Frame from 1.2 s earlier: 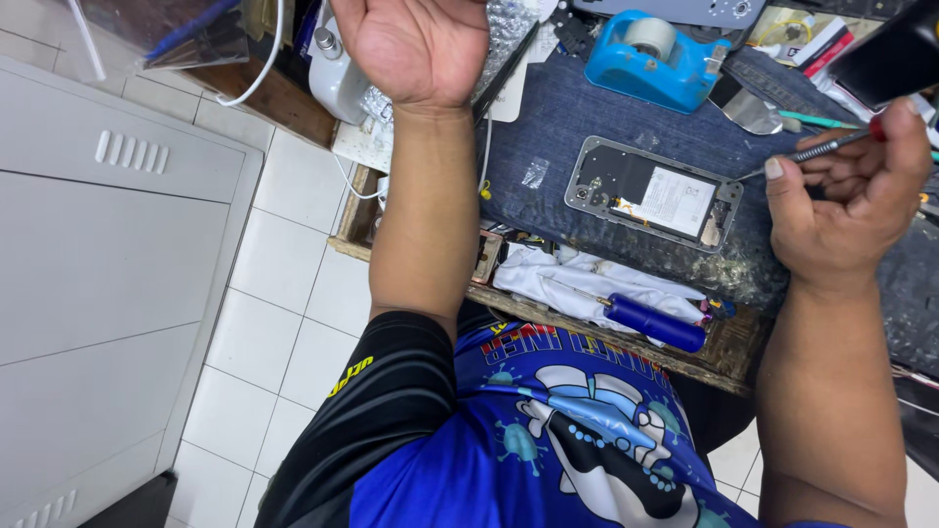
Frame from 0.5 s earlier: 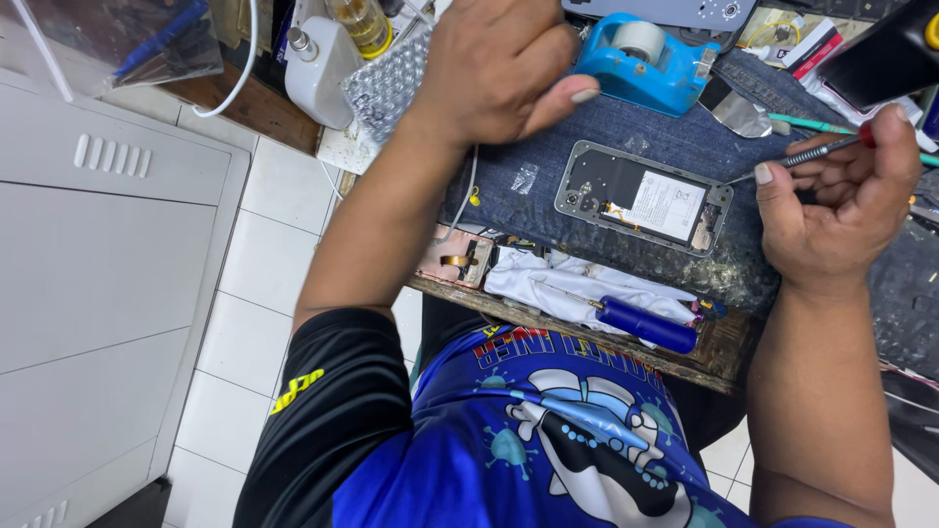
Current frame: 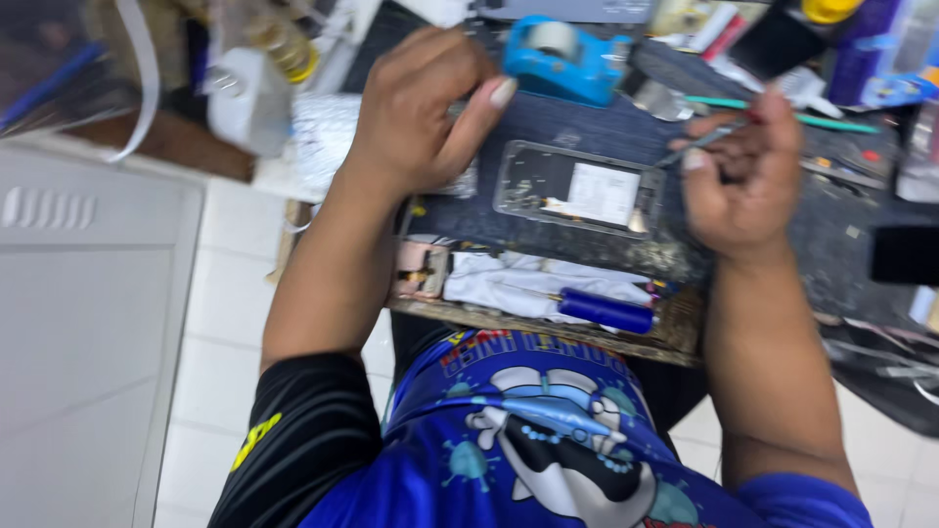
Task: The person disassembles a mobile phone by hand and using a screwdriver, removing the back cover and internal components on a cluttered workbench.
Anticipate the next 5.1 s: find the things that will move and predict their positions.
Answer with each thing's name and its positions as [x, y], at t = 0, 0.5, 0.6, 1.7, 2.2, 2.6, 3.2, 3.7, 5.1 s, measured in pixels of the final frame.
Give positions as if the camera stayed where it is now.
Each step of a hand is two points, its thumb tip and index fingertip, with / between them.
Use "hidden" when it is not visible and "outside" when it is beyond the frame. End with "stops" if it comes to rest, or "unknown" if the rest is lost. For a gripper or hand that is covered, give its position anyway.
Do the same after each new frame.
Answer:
red-capped precision screwdriver: [709, 138] [702, 122] [701, 124] [713, 129] [730, 132] [716, 142] [701, 152] [698, 159] [715, 143]
bubble wrap pouch: [367, 144] [379, 143] [381, 143] [367, 66] stops
left hand: [502, 83]/[484, 90] [464, 207]/[476, 110] [419, 212]/[414, 97] [618, 168]/[641, 148] [638, 159]/[642, 151] [612, 149]/[637, 139] [678, 174]/[674, 162] [671, 182]/[655, 158] [644, 155]/[679, 132]
right hand: [690, 154]/[763, 97] [670, 151]/[749, 88] [664, 152]/[749, 86] [687, 148]/[769, 95] [699, 142]/[789, 96] [692, 150]/[762, 97] [669, 161]/[725, 118] [675, 163]/[709, 127] [681, 148]/[750, 92]

